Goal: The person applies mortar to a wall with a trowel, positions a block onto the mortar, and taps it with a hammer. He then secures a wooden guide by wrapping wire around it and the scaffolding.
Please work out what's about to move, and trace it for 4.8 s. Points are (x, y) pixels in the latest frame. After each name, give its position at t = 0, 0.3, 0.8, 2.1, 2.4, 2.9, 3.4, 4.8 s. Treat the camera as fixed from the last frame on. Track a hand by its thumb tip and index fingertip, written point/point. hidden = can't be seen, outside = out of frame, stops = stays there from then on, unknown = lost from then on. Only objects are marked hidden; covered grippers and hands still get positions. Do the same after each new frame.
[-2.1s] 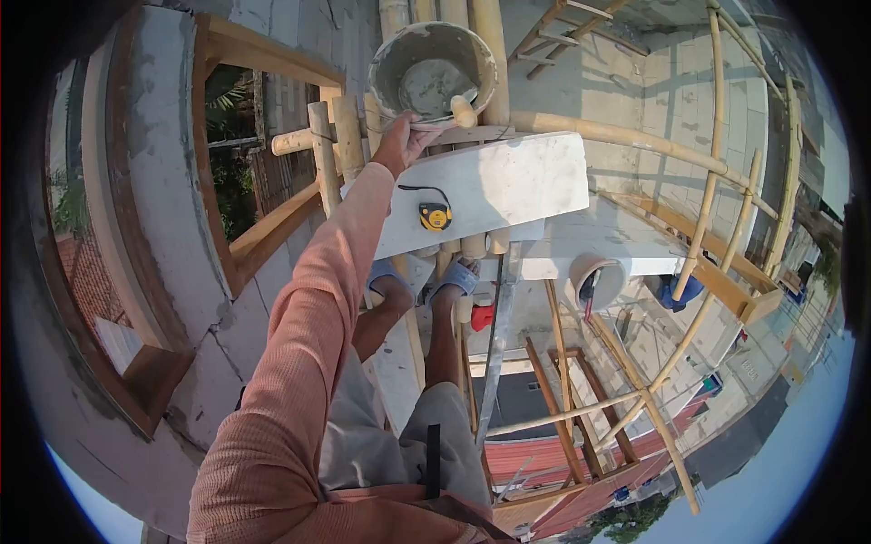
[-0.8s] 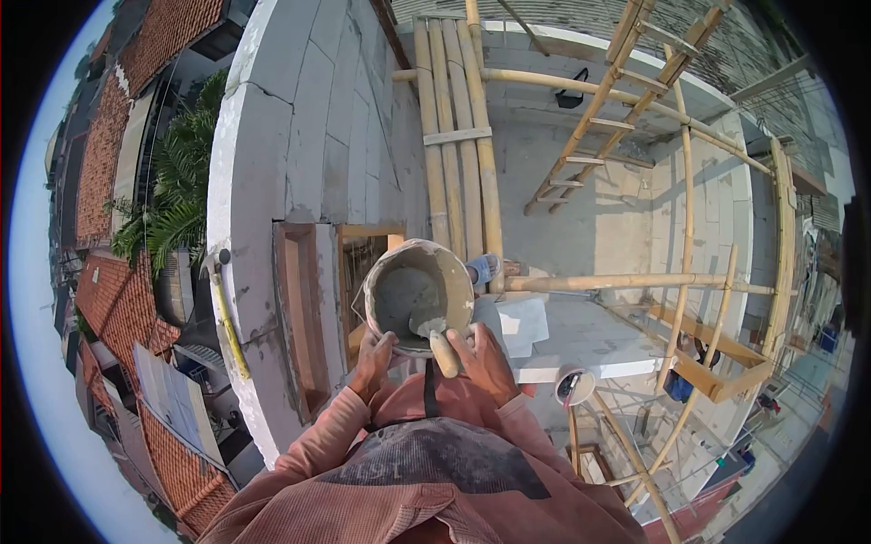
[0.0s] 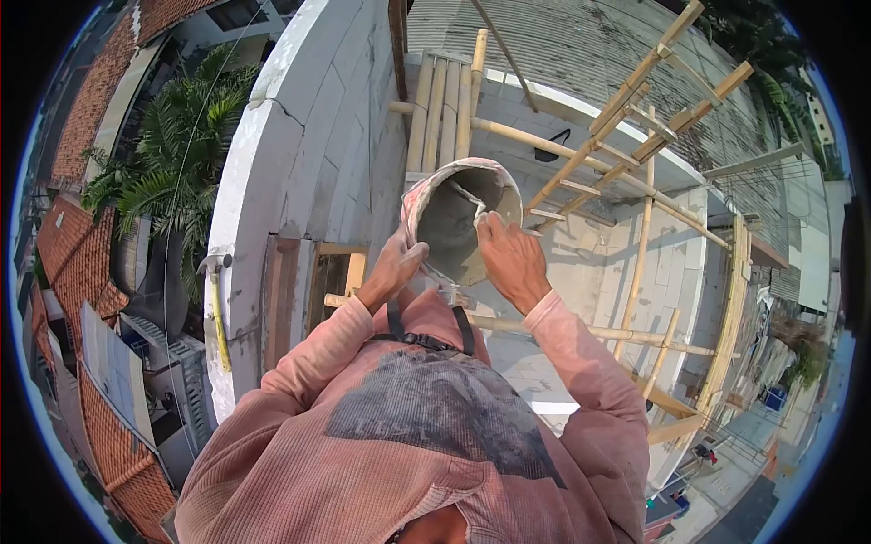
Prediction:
mortar bucket: (463, 222) (451, 177) (421, 79) (382, 7) (382, 27) (386, 41) (381, 37) (381, 6)
trowel with wooden handle: (480, 211) (480, 188) (458, 94) outside outside outside outside outside
left hand: (423, 248)/(423, 219) (420, 202)/(418, 183) (394, 106)/(382, 94) (378, 18)/(367, 28) (383, 31)/(369, 44) (392, 44)/(379, 58) (383, 45)/(370, 56) (379, 13)/(368, 25)
right hand: (494, 245)/(491, 230) (512, 210)/(499, 193) (474, 110)/(478, 93) outside outside outside outside outside

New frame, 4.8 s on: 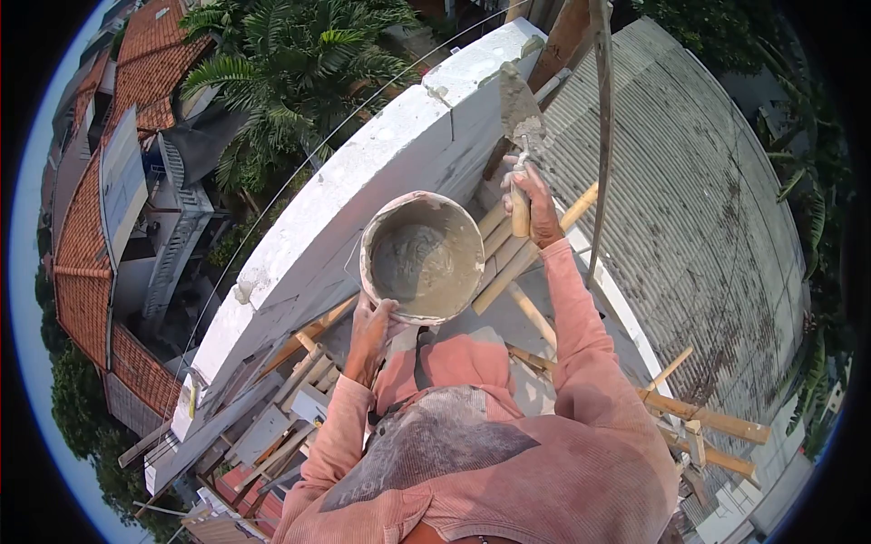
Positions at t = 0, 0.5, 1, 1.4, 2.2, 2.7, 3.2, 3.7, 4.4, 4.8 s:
mortar bucket: (422, 257) (398, 295) (397, 293) (389, 285) (369, 317) (354, 330) (341, 323) (335, 334) (326, 356) (332, 355)
trowel with wooden handle: (525, 147) (491, 144) (462, 297) (433, 309) (450, 165) (405, 335) (381, 355) (420, 182) (360, 244) (355, 286)
left hand: (393, 302)/(384, 284) (380, 339)/(367, 321) (374, 333)/(366, 308) (365, 325)/(359, 299) (349, 357)/(339, 339) (334, 366)/(327, 343) (321, 359)/(318, 340) (313, 371)/(309, 354) (311, 392)/(306, 375) (314, 387)/(312, 373)
right hand: (520, 174)/(508, 161) (484, 171)/(493, 163) (468, 319)/(476, 325) (441, 324)/(439, 334) (443, 200)/(451, 184) (406, 356)/(417, 355) (395, 374)/(390, 375) (399, 215)/(406, 199) (366, 266)/(356, 268) (365, 296)/(359, 304)

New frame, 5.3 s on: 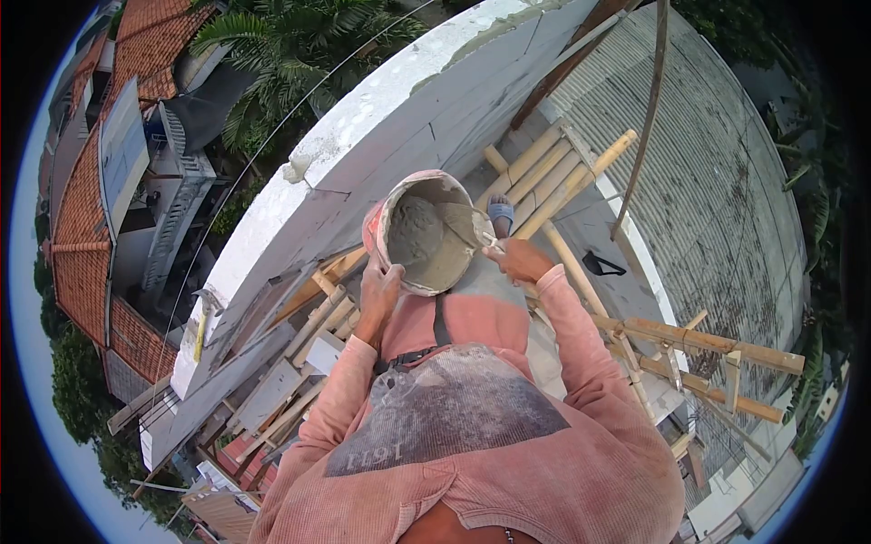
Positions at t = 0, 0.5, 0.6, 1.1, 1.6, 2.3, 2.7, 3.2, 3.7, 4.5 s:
mortar bucket: (423, 233) (427, 195) (425, 197) (390, 239) (425, 227) (403, 207) (394, 221) (425, 192) (476, 148) (525, 97)
trowel with wooden handle: (487, 241) (493, 216) (492, 187) (474, 165) (464, 228) (461, 141) (431, 49) (483, 10) (565, 6) (587, 128)
left hand: (396, 266)/(388, 243) (399, 236)/(394, 223) (395, 240)/(391, 228) (371, 279)/(361, 263) (402, 267)/(389, 237) (384, 251)/(378, 232) (380, 264)/(372, 243) (411, 238)/(399, 218) (463, 185)/(449, 172) (507, 128)/(493, 116)
right hand: (483, 255)/(498, 263) (514, 227)/(496, 241) (514, 203)/(490, 209) (472, 192)/(479, 183) (463, 250)/(469, 256) (475, 161)/(469, 177) (461, 75)/(467, 68) (505, 31)/(506, 32) (576, 39)/(584, 37) (606, 139)/(594, 152)

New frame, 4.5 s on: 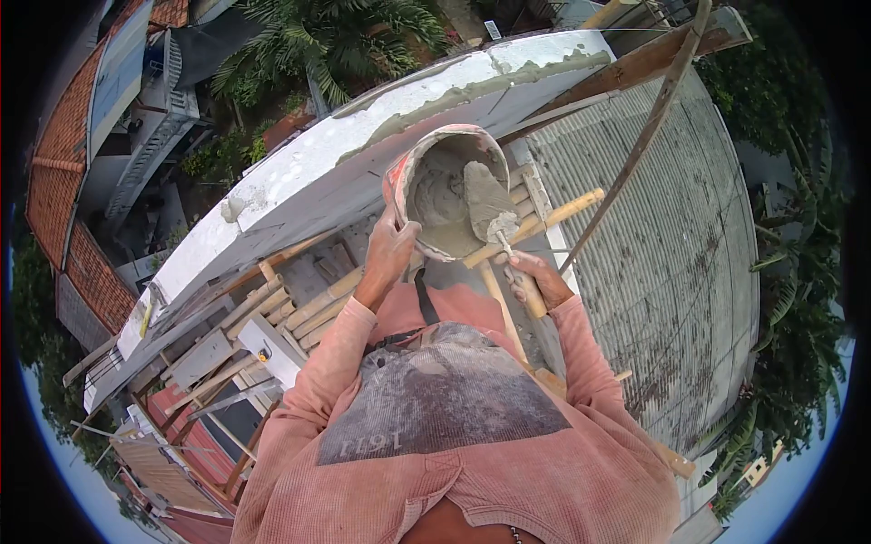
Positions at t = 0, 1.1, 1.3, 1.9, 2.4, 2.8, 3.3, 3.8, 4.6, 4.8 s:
mortar bucket: (446, 192) (437, 200) (441, 199) (462, 195) (489, 186) (483, 179) (463, 186) (465, 188) (500, 178) (494, 185)
trowel with wooden handle: (501, 237) (546, 49) (545, 41) (592, 188) (538, 220) (628, 125) (597, 46) (632, 132) (570, 208) (614, 116)
left hand: (413, 227)/(410, 203) (410, 234)/(405, 214) (414, 233)/(407, 210) (431, 224)/(424, 197) (447, 213)/(447, 193) (446, 208)/(444, 192) (430, 220)/(424, 192) (433, 219)/(428, 193) (460, 205)/(458, 182) (457, 213)/(454, 188)
right hand: (515, 255)/(500, 262) (569, 80)/(568, 76) (565, 69)/(563, 65) (593, 207)/(599, 223) (543, 233)/(538, 249) (628, 153)/(623, 161) (605, 71)/(608, 69) (621, 157)/(626, 163) (591, 223)/(566, 224) (627, 132)/(602, 126)

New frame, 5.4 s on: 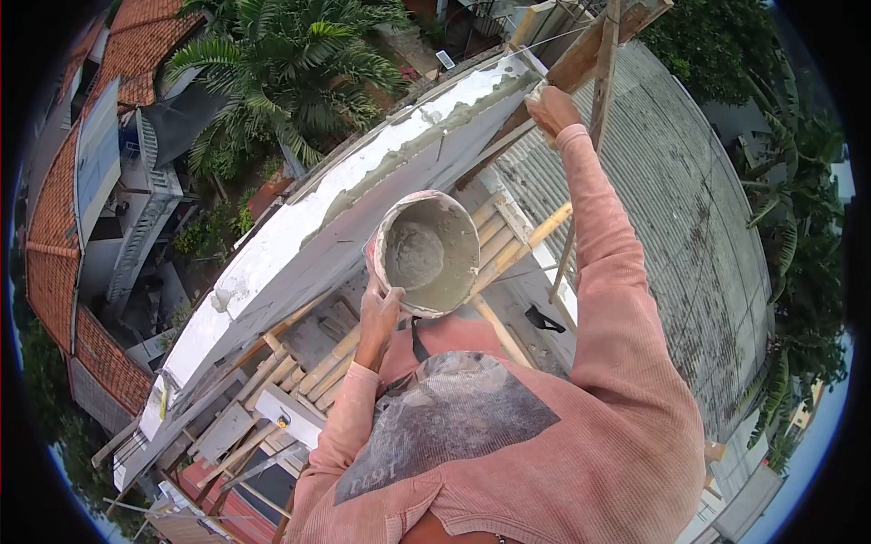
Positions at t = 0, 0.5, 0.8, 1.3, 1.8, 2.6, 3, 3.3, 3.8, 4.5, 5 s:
mortar bucket: (425, 254) (430, 253) (419, 259) (388, 297) (338, 327) (310, 401) (312, 414) (317, 402) (333, 400) (336, 393) (333, 389)
trowel with wooden handle: (539, 75) (544, 82) (538, 110) (428, 300) (310, 237) (305, 400) (300, 410) (306, 401) (318, 400) (317, 391) (317, 391)
yellow and black tape measure: (282, 422) (282, 422) (282, 422) (282, 422) (282, 422) (282, 422) (282, 422) (282, 422) (283, 422) (284, 377) (283, 377)
left hand: (400, 293)/(392, 267) (404, 292)/(393, 264) (391, 300)/(381, 276) (365, 337)/(354, 317) (313, 376)/(302, 356) (312, 443)/(312, 438) (317, 440)/(319, 439) (321, 425)/(323, 425) (332, 421)/(339, 417) (337, 410)/(341, 405) (349, 449)/(359, 438)
right hand: (526, 104)/(538, 104) (533, 107)/(544, 112) (539, 127)/(532, 133) (454, 322)/(449, 320) (318, 292)/(317, 267) (318, 365)/(340, 348) (329, 377)/(340, 362) (291, 391)/(293, 384) (286, 419)/(281, 421) (287, 381)/(277, 375) (270, 386)/(263, 376)

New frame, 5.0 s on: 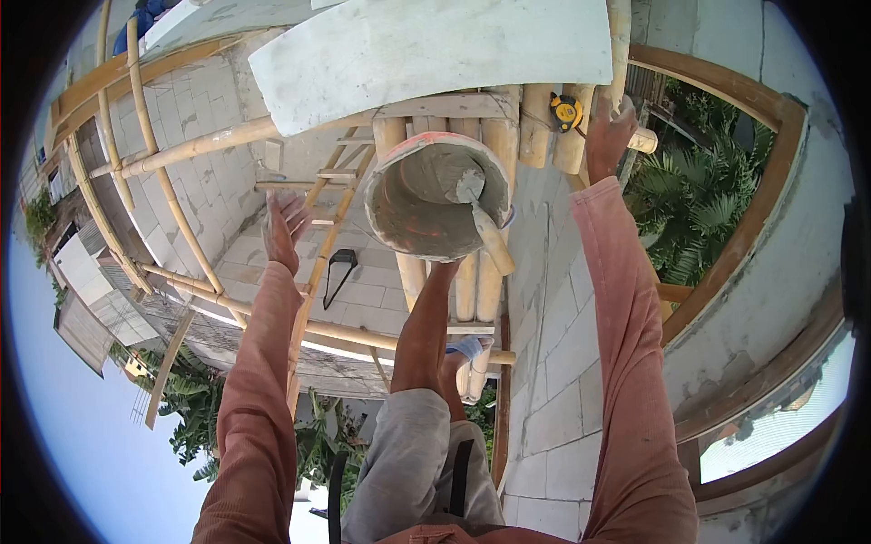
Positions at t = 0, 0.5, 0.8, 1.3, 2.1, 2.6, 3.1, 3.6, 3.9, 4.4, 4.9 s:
white concrete block: (430, 52) (436, 67) (440, 80) (435, 93) (493, 530) outside (464, 515) (474, 473) (476, 445) (473, 440) (471, 470)
left hand: (274, 190)/(296, 193) (268, 99)/(278, 102) (265, 87)/(282, 92) (222, 71)/(245, 73) outside outside outside (492, 534)/(478, 519) (490, 507)/(471, 496) (486, 493)/(462, 483) (467, 512)/(444, 505)
right hand: (595, 93)/(622, 93) (596, 43)/(584, 30) (593, 37)/(582, 19) (632, 83)/(605, 82) (543, 488)/(531, 467) (489, 516)/(476, 502) (451, 471)/(438, 458) (472, 424)/(464, 410) (480, 387)/(469, 371) (478, 390)/(458, 371) (467, 451)/(442, 425)

